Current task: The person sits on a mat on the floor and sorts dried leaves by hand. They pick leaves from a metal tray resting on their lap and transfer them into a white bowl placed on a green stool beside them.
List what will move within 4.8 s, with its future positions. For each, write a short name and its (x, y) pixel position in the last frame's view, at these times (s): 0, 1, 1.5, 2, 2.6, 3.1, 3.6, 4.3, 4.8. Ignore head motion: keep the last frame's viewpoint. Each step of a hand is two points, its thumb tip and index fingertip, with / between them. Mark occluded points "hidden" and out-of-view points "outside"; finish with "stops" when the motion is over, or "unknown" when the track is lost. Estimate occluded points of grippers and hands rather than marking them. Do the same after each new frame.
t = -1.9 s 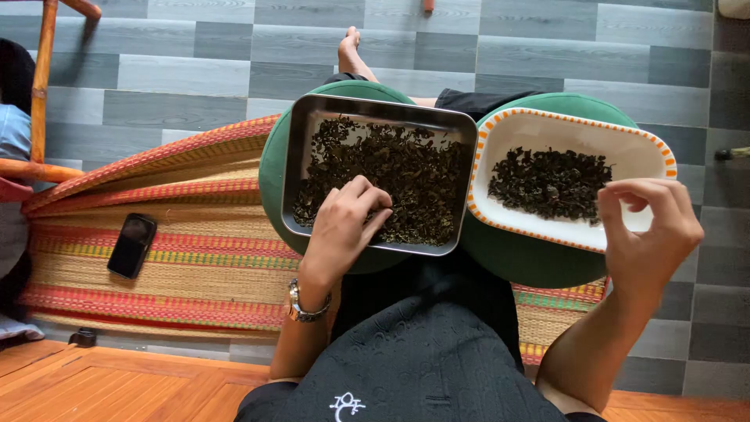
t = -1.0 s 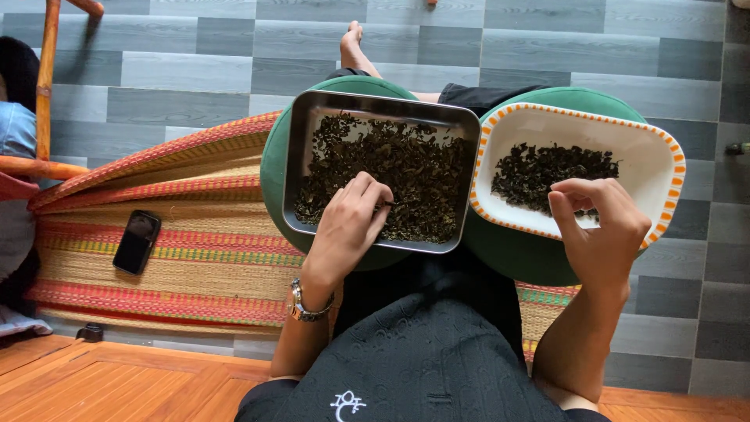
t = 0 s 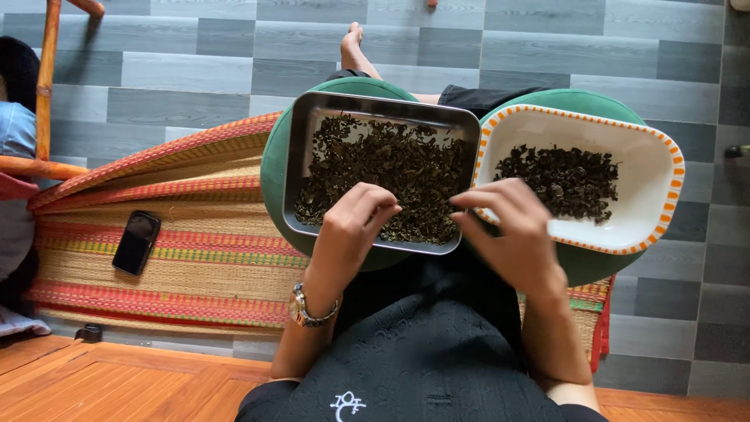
dried leaf piece: hidden hidden hidden (389, 201) (402, 193) (401, 197) (400, 202) (421, 206) hidden
left hand: (400, 206)/(398, 202) (374, 189)/(376, 184) (345, 190)/(348, 184) (381, 205)/(382, 201) (396, 202)/(406, 187) (400, 201)/(406, 192) (402, 207)/(400, 201) (428, 215)/(418, 202) (430, 235)/(438, 204)
right hand: (456, 207)/(455, 200) (419, 188)/(417, 178) (391, 211)/(391, 201) (393, 202)/(394, 190) (405, 195)/(398, 190) (407, 195)/(395, 189) (404, 206)/(401, 194) (433, 211)/(431, 198) (590, 188)/(593, 182)

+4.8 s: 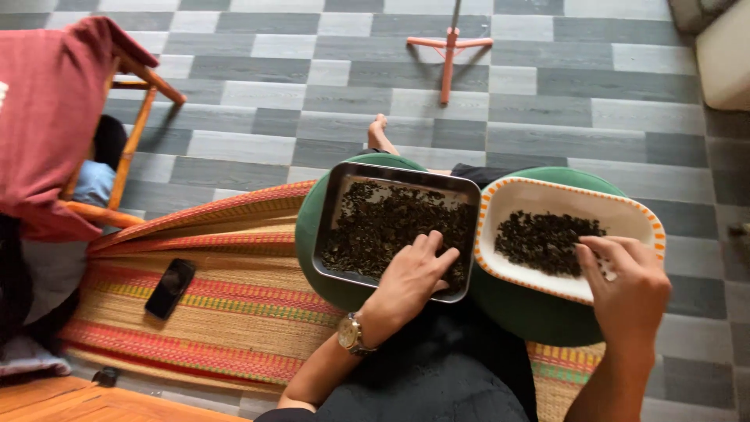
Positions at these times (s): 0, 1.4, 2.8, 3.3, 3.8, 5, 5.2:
left hand: (443, 287)/(450, 258) (424, 268)/(418, 230) (414, 234)/(417, 219) (415, 235)/(416, 231) (410, 234)/(413, 230) (402, 230)/(404, 224) (398, 231)/(404, 222)
right hand: (582, 247)/(584, 242) (441, 263)/(433, 225) (425, 226)/(421, 220) (424, 231)/(421, 222) (424, 229)/(421, 220) (437, 229)/(432, 223) (436, 230)/(431, 223)

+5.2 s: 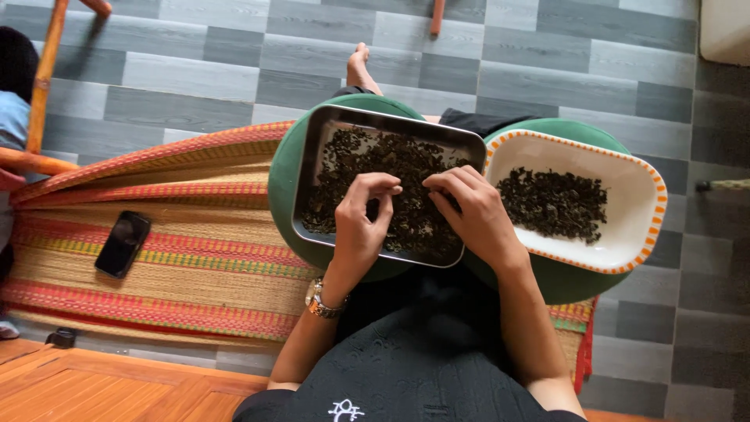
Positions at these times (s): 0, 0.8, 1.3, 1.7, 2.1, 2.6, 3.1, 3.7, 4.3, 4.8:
left hand: (388, 192)/(397, 183) (410, 209)/(415, 208) (413, 207)/(411, 203) (412, 207)/(401, 207) (407, 202)/(403, 199) (359, 193)/(366, 174) (349, 229)/(332, 225) (370, 228)/(364, 206) (383, 218)/(384, 204) (403, 208)/(405, 197)
right hand: (430, 192)/(425, 183) (411, 203)/(409, 201) (413, 207)/(410, 205) (416, 205)/(409, 201) (413, 208)/(415, 204) (547, 200)/(548, 199) (539, 206)/(541, 206) (404, 239)/(409, 204) (400, 229)/(404, 209) (407, 206)/(406, 200)

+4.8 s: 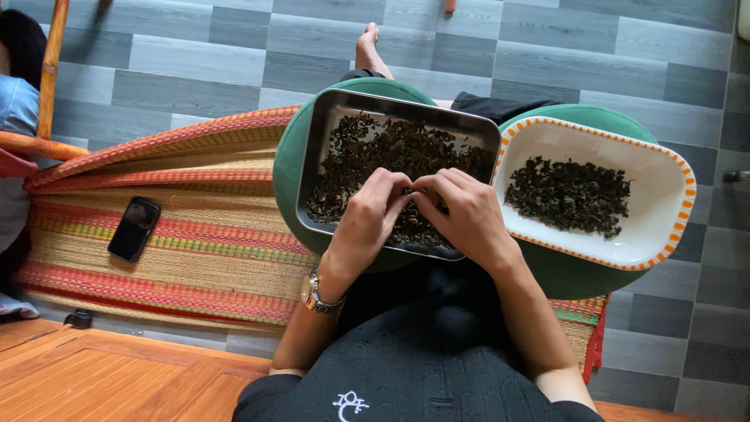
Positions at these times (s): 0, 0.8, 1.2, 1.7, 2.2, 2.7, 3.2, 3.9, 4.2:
dried leaf piece: (410, 190) (420, 192) (423, 190) (427, 190) (440, 199) hidden hidden hidden hidden
left hand: (410, 195)/(413, 184) (417, 196)/(418, 187) (413, 195)/(414, 186) (424, 194)/(424, 187) (439, 203)/(442, 199) (515, 224)/(516, 230) (522, 221)/(536, 198) (391, 184)/(420, 165) (382, 163)/(400, 155)
right hand: (414, 193)/(413, 186) (426, 187)/(425, 189) (434, 183)/(432, 186) (432, 183)/(428, 188) (439, 199)/(435, 195) (524, 227)/(516, 221) (598, 207)/(597, 207) (560, 207)/(561, 200) (451, 231)/(458, 202)

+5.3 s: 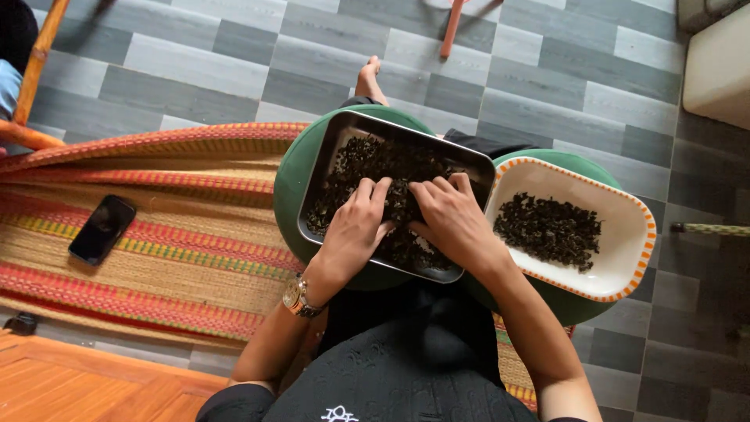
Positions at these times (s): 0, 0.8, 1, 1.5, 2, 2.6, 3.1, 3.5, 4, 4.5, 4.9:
left hand: (389, 226)/(389, 179) (401, 212)/(397, 166) (402, 209)/(399, 166) (399, 197)/(405, 176) (397, 194)/(409, 182) (397, 197)/(395, 196) (381, 202)/(384, 196) (387, 211)/(383, 202) (394, 201)/(397, 198) (394, 199)/(396, 196) (414, 208)/(416, 203)
right hand: (415, 228)/(411, 187) (409, 218)/(404, 172) (410, 216)/(406, 174) (419, 200)/(417, 186) (426, 197)/(425, 194) (432, 194)/(430, 197) (409, 199)/(410, 187) (408, 192)/(411, 191) (413, 207)/(422, 204) (413, 201)/(423, 202) (412, 199)/(429, 206)

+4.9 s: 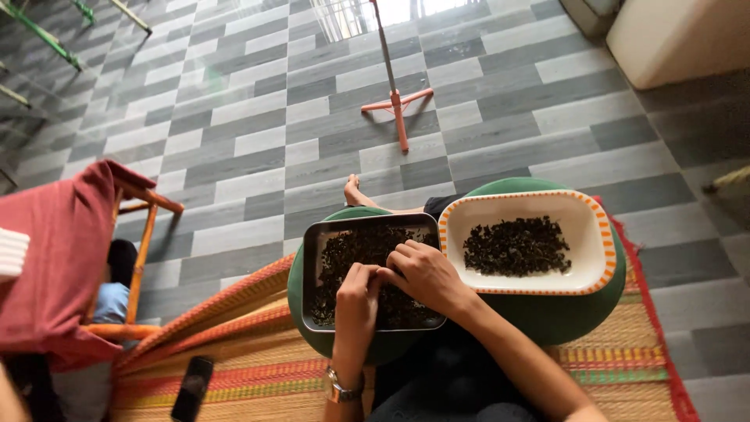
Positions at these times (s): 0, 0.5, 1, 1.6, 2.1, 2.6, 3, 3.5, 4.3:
clump of dried leaves: hidden hidden hidden hidden hidden (388, 288) (383, 282) (379, 279) (373, 276)
left hand: (382, 277)/(382, 273) (382, 282)/(384, 268) (383, 283)/(381, 271) (382, 295)/(370, 283) (375, 293)/(378, 287) (395, 305)/(374, 283) (380, 297)/(379, 276) (374, 289)/(375, 276) (369, 279)/(368, 277)
right hand: (378, 271)/(397, 271) (380, 274)/(394, 275) (379, 274)/(393, 277) (444, 258)/(446, 263) (521, 236)/(525, 231) (392, 310)/(385, 275) (388, 291)/(380, 271) (390, 284)/(382, 272) (383, 276)/(377, 271)

